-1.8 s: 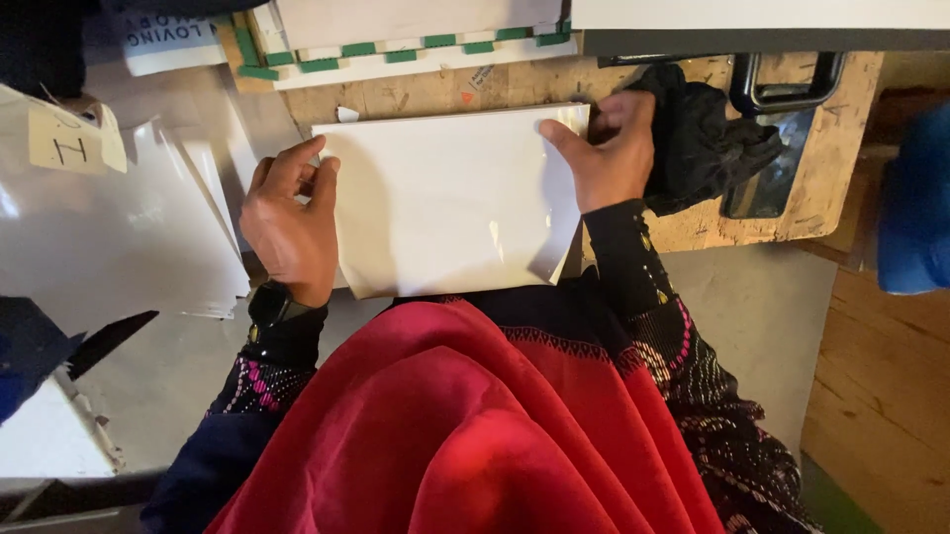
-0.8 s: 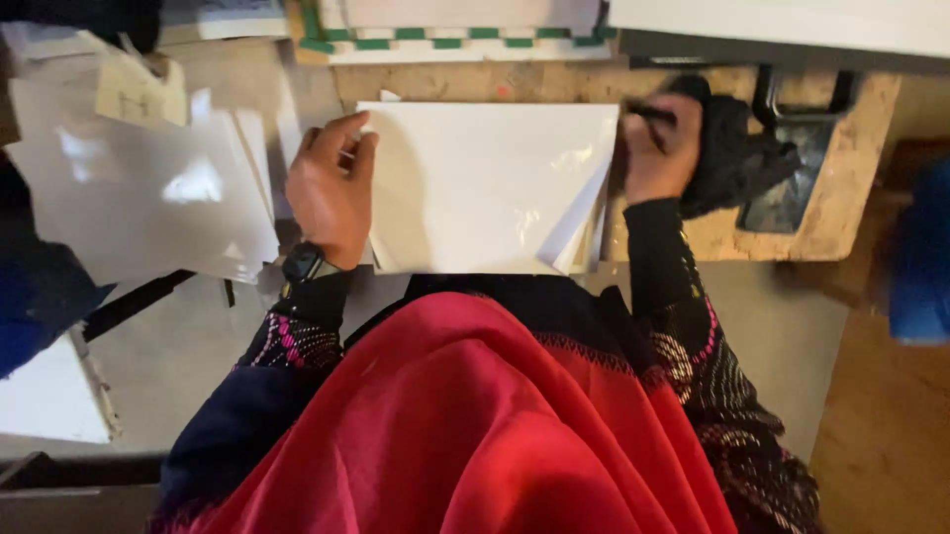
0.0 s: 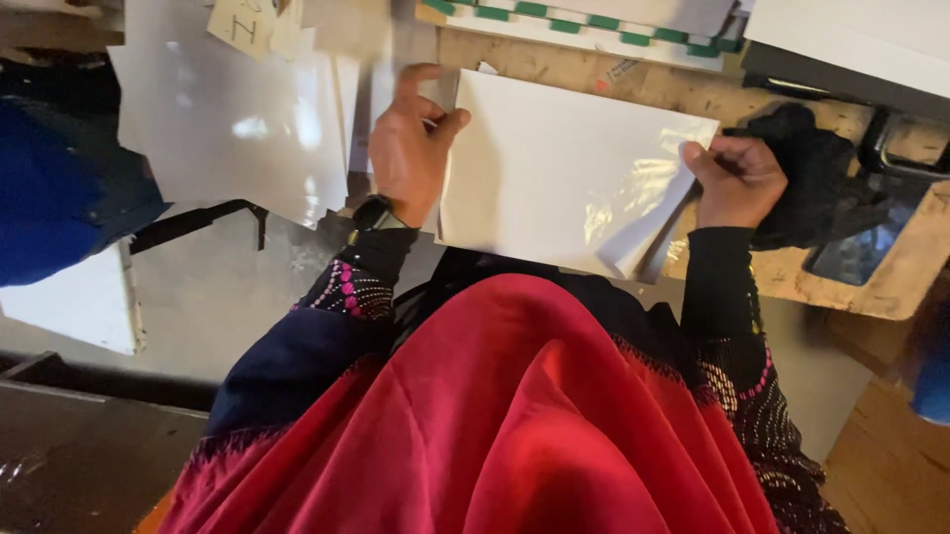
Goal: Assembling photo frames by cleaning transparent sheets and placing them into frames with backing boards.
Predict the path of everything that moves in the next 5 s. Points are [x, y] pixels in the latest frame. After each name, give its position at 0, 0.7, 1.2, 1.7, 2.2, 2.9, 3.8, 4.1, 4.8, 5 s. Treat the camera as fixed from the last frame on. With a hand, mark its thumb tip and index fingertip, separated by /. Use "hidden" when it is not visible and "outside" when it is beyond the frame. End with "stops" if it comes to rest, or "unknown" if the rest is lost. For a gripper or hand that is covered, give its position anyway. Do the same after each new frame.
glossy white sheets: [572, 175] [571, 156] [554, 148] [554, 148] [554, 148] [551, 178] [549, 212] [523, 202] [517, 260] [512, 274]
black cloth: [809, 178] [809, 178] [769, 171] [646, 86] [597, 92] [560, 106] [509, 151] [590, 194] [570, 157] [547, 157]
left hand: [465, 114]/[439, 73] [440, 207]/[422, 176] [524, 289]/[521, 279] [489, 273]/[484, 269] [507, 266]/[476, 269] [507, 260]/[485, 258] [506, 269]/[485, 279] [505, 272]/[485, 280] [495, 286]/[472, 292] [485, 288]/[437, 265]
right hand: [687, 145]/[706, 147] [658, 257]/[652, 263] [760, 211]/[771, 186] [616, 137]/[569, 139] [541, 132]/[545, 142] [499, 169]/[509, 183] [486, 199]/[486, 211] [599, 248]/[596, 265] [540, 173]/[506, 145] [540, 193]/[485, 173]

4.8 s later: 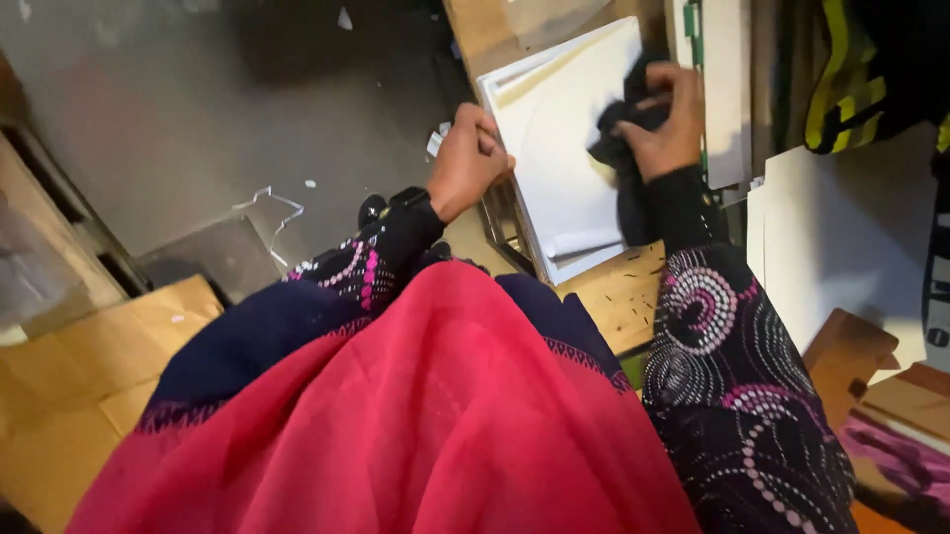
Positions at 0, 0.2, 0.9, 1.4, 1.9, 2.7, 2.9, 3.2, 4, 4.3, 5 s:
glossy white sheets: [564, 148] [562, 149] [602, 158] [556, 198] [614, 163] [577, 160] [577, 162] [597, 184] [573, 156] stops
black cloth: [631, 145] [635, 122] [545, 85] [496, 125] [564, 94] [602, 224] [607, 246] [683, 328] [597, 307] [689, 272] [583, 199]
left hand: [502, 155]/[488, 135] [497, 146]/[484, 88] [483, 168]/[481, 127] [352, 144]/[349, 114] [500, 92]/[495, 76] [497, 98]/[473, 108] [491, 100]/[474, 69] [520, 129]/[573, 84] [535, 168]/[550, 106] [537, 101]/[525, 113] [562, 74]/[555, 30]
right hand: [617, 128]/[647, 78] [611, 135]/[629, 69] [484, 128]/[444, 56] [552, 70]/[549, 44] [514, 128]/[517, 123] [575, 257]/[574, 266] [595, 281]/[581, 290] [660, 327]/[669, 311] [601, 326]/[571, 315] [700, 252]/[739, 227] [593, 139]/[590, 162]

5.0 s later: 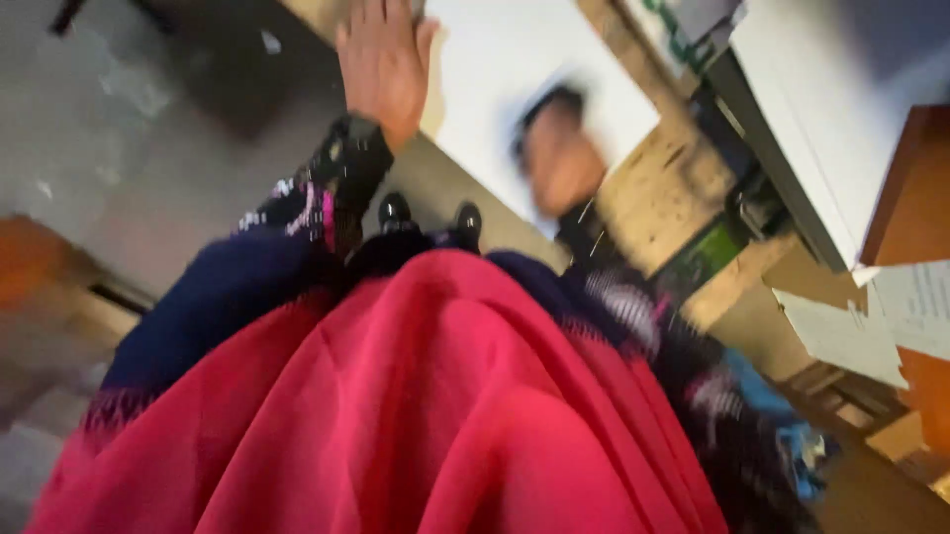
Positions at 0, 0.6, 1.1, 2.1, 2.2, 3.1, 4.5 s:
glossy white sheets: [512, 74] [512, 74] [512, 74] [512, 74] [512, 74] [547, 73] [511, 85]
black cloth: [549, 116] [621, 77] [536, 130] outside outside outside [533, 9]
left hand: [434, 17]/outside outside [431, 10]/outside [379, 3]/outside [369, 8]/outside [399, 74]/[356, 28] [382, 67]/[358, 28]
right hand: [528, 46]/[538, 72] [638, 57]/[621, 83] [529, 53]/[526, 66] outside outside [430, 38]/[441, 36] [491, 32]/outside

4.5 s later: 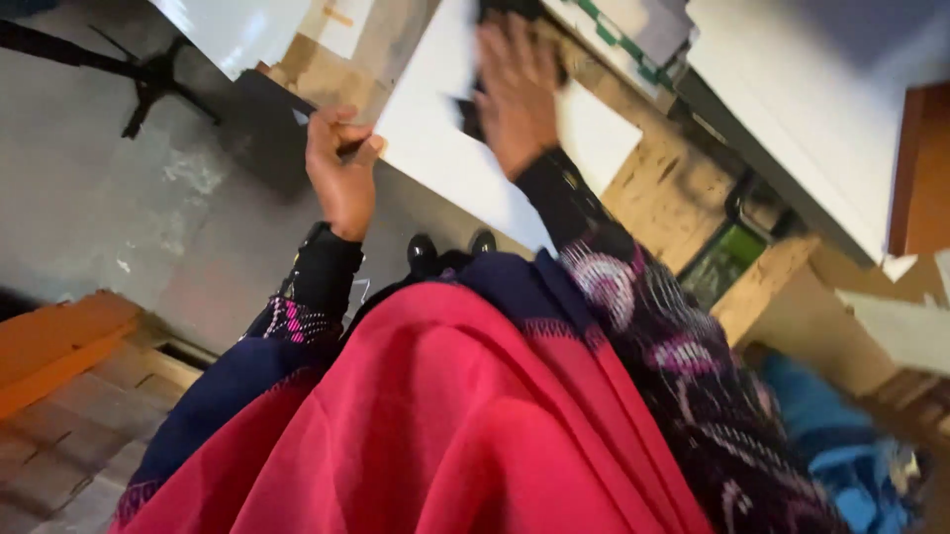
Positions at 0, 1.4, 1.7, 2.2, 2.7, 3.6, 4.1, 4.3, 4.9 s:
glossy white sheets: [497, 133] [510, 131] [498, 123] [523, 134] [540, 140] [557, 172] [534, 147] [587, 169] hidden
brown backing board with white border: hidden hidden hidden hidden hidden [463, 101] outside [422, 70] [529, 141]
black cloth: [505, 67] [417, 118] [521, 170] [673, 204] [682, 220] stops
left hand: [378, 137]/[353, 110] [376, 135]/[354, 126] [378, 140]/[361, 122] [381, 139]/[368, 124] [409, 166]/[394, 138] [516, 98]/[474, 90] outside [269, 60]/[290, 45] [461, 85]/[414, 24]
right hand: [472, 92]/[475, 32] [387, 180]/[370, 132] [487, 239]/[489, 200] [649, 230]/[696, 192] [592, 209]/[606, 204] [629, 224]/[628, 213] [603, 203]/[610, 181] [596, 189]/[594, 174] [560, 198]/[602, 162]

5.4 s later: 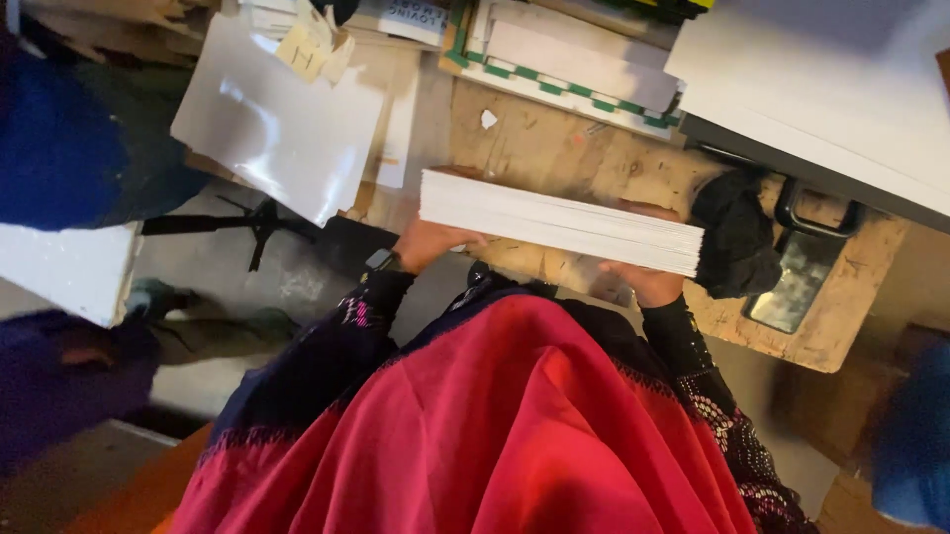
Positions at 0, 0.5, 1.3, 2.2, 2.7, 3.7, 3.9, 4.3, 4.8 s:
brown backing board with white border: [558, 223] [561, 204] [568, 196] [562, 201] stops
left hand: [487, 247]/[465, 202] [505, 204]/[458, 167] [511, 197]/[462, 164] [349, 147]/[310, 132] [174, 131]/[129, 116] [132, 159]/[97, 148] [172, 184]/[139, 170] [362, 308]/[348, 294] [352, 374]/[337, 365]
right hand: [592, 262]/[637, 206] [598, 214]/[642, 208] [604, 213]/[670, 194] [573, 244]/[594, 222] stops

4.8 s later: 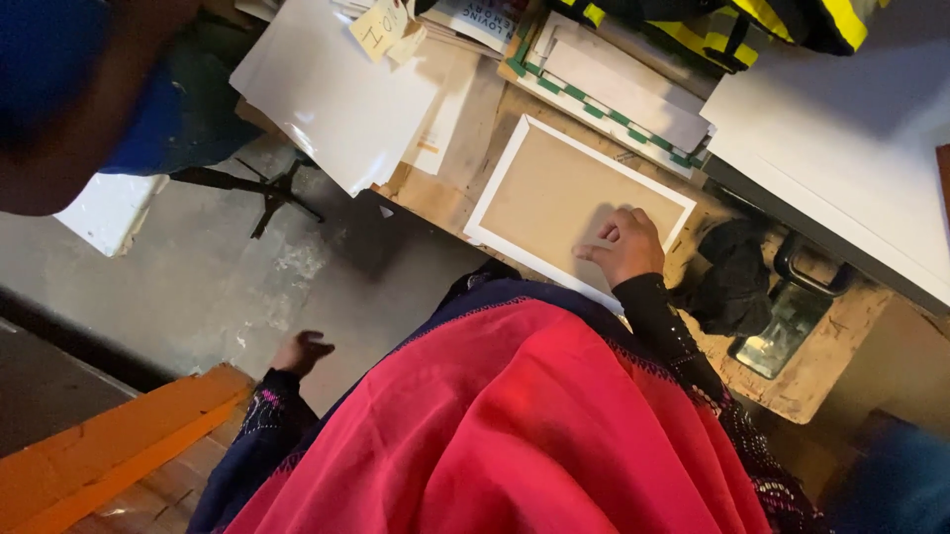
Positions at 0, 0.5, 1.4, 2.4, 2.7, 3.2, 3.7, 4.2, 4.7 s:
left hand: [340, 346]/[326, 334] [373, 335]/[364, 316] [361, 336]/[352, 322] [364, 342]/[353, 329] [364, 343]/[354, 330] [370, 345]/[360, 333] [379, 328]/[369, 315] [459, 231]/[459, 221] [485, 228]/[483, 211]
right hand: [577, 251]/[604, 241] [581, 254]/[605, 243] [582, 254]/[605, 243] [580, 254]/[603, 244] [579, 254]/[604, 244] [582, 254]/[606, 245] [600, 277]/[603, 255] [655, 285]/[660, 285] [649, 289]/[667, 270]

